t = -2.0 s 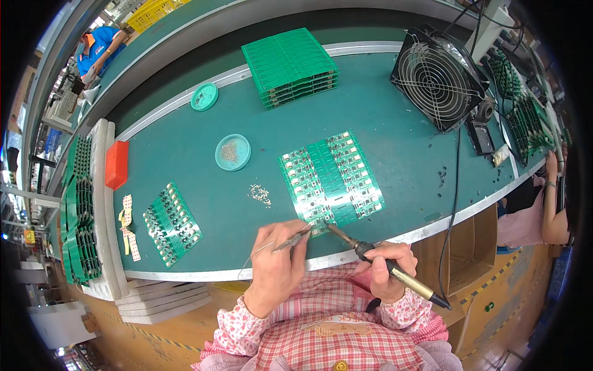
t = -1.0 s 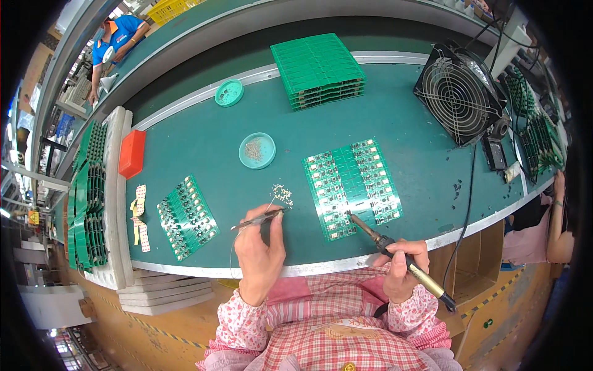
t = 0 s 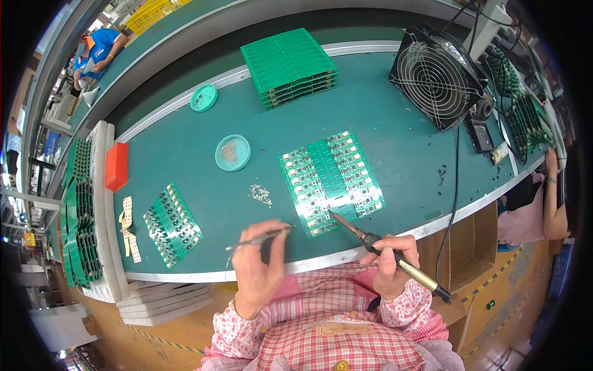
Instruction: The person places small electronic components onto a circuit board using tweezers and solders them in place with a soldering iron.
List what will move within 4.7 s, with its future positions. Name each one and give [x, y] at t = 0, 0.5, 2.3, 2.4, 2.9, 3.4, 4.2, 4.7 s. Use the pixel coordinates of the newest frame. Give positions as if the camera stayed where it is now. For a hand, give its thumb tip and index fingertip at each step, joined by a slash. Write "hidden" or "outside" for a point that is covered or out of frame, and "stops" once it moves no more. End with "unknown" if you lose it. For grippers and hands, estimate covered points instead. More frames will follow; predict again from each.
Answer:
soldering iron: [391, 256] [390, 256] [379, 269] [378, 270] [373, 276] [393, 271] [366, 281] [394, 274]
metal tweezers: [259, 238] [285, 248] hidden hidden [298, 246] stops
thin solder wire: [236, 248] [261, 256] hidden hidden [264, 255] stops
left hand: [276, 234]/[275, 227] [302, 245]/[304, 237] unknown
right hand: [380, 250]/[378, 243] [378, 250]/[377, 244] [365, 266]/[365, 261] [364, 267]/[364, 262] [357, 276]/[360, 267] [383, 269]/[381, 262] [353, 277]/[360, 269] [380, 269]/[383, 261]

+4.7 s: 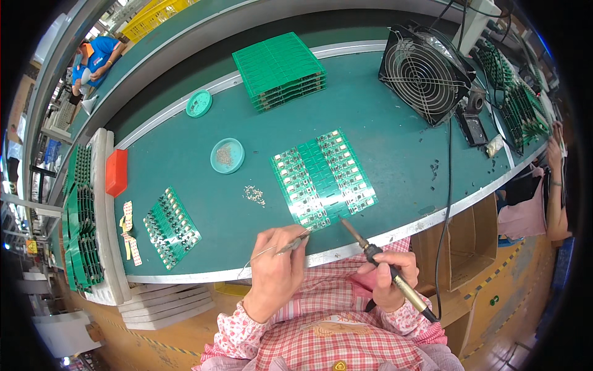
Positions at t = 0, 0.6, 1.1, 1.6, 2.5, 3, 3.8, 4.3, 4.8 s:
soldering iron: [389, 269] [376, 207] [414, 161] [337, 162] [377, 203] [382, 196] [323, 225] [370, 202] [404, 198]
metal tweezers: [292, 244] [274, 242] [279, 237] [249, 246] [242, 227] [228, 208] [301, 248] [284, 244] [229, 214]
thin solder wire: [258, 253] hidden hidden hidden [225, 237] [235, 244] [251, 254] [257, 251] [215, 229]
green circuit board panel: [324, 181] [313, 178] [322, 170] [356, 225] [339, 213] [335, 208] [338, 208] [339, 213] [339, 208]
left hand: [300, 241]/[304, 232] [294, 242]/[295, 234] [300, 243]/[299, 233] [267, 249]/[264, 240] [259, 229]/[254, 219] [248, 211]/[246, 202] [289, 248]/[294, 233] [292, 248]/[288, 236] [246, 214]/[240, 206]
right hand: [375, 265]/[378, 256] [366, 210]/[373, 181] [390, 162]/[404, 137] [329, 183]/[313, 162] [358, 222]/[362, 189] [367, 208]/[370, 185] [314, 243]/[311, 234] [351, 213]/[349, 207] [385, 201]/[387, 192]

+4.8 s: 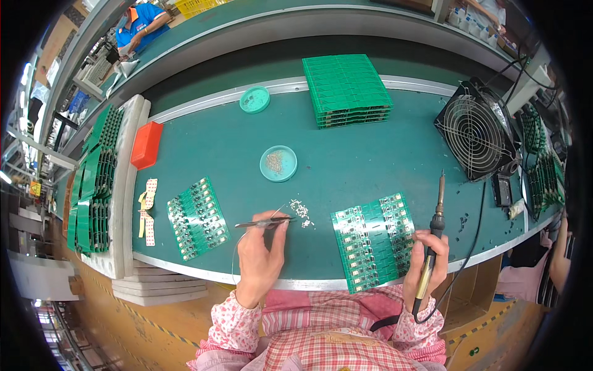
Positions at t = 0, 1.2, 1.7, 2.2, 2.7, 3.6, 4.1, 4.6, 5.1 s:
soldering iron: [434, 245] [433, 246] [436, 246] [414, 237] [418, 243] [415, 260] [405, 256] [405, 254] [395, 254]
metal tweezers: [265, 222] [268, 222] [278, 223] [293, 222] [311, 223] [316, 224] stops
thin solder wire: [246, 234] [249, 232] [254, 236] [271, 229] [286, 231] stops
left hand: [282, 225]/[278, 217] [284, 223]/[283, 215] [290, 225]/[290, 220] [309, 224]/[310, 217] [326, 229]/[327, 219] stops
right hand: [416, 244]/[421, 237] [416, 246]/[422, 240] [421, 247]/[424, 241] [393, 241]/[407, 221] [396, 246]/[410, 230] [397, 263]/[401, 251] [391, 260]/[391, 249] [388, 249]/[388, 242] [378, 251]/[378, 243]

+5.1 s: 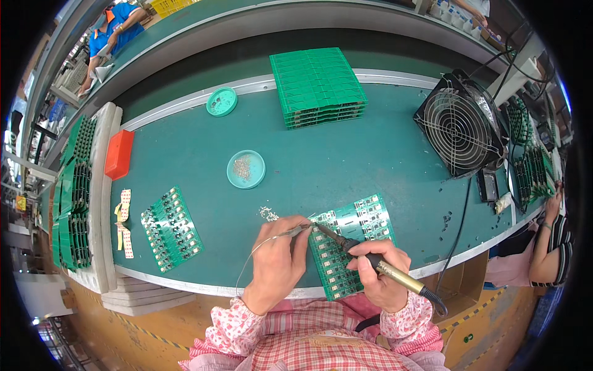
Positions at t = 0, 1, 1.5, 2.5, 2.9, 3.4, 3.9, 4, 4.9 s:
soldering iron: [373, 260] [436, 278] [508, 187] [361, 265] [408, 251] [409, 251] [408, 252] stops
metal tweezers: [292, 231] [292, 230] [253, 240] [237, 229] [231, 225] [229, 221] [234, 222] [234, 223] [242, 223]
thin solder wire: [262, 242] [263, 239] hidden hidden [214, 241] [213, 236] [215, 237] [215, 237] [222, 242]
left hand: [304, 232]/[304, 225] [305, 232]/[306, 222] [272, 239]/[271, 233] [306, 283]/[314, 277] [253, 226]/[250, 220] [250, 223]/[247, 217] [251, 222]/[247, 214] [251, 222]/[248, 214] [260, 223]/[259, 219]
right hand: [355, 257]/[355, 249] [431, 274]/[429, 264] [505, 177]/[506, 167] [355, 273]/[347, 272] [392, 250]/[395, 242] [392, 253]/[397, 245] [392, 254]/[397, 246] [392, 254]/[397, 246] [398, 255]/[399, 248]

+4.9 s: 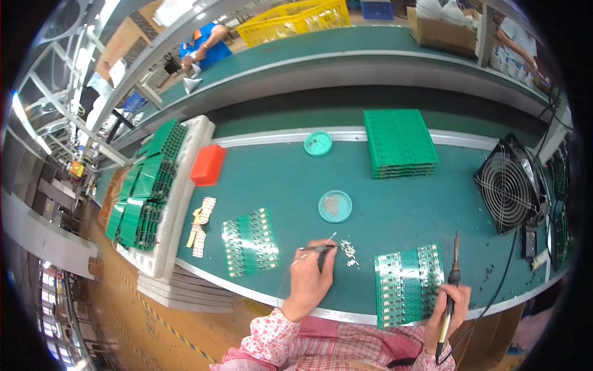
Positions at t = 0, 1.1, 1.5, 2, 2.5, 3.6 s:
soldering iron: [450, 297] [449, 303] [448, 303] [436, 306] [427, 304] [419, 303]
metal tweezers: [318, 248] [352, 265] [355, 268] [356, 269] hidden [360, 270]
thin solder wire: [296, 261] [331, 269] [332, 272] [333, 273] hidden [333, 275]
left hand: [333, 251]/[333, 247] [363, 269]/[366, 263] [366, 272]/[369, 264] [366, 272]/[371, 264] unknown
right hand: [441, 295]/[444, 289] [437, 295]/[444, 290] [437, 296]/[443, 291] [423, 304]/[430, 297] [414, 306]/[418, 299] [406, 298]/[409, 293]

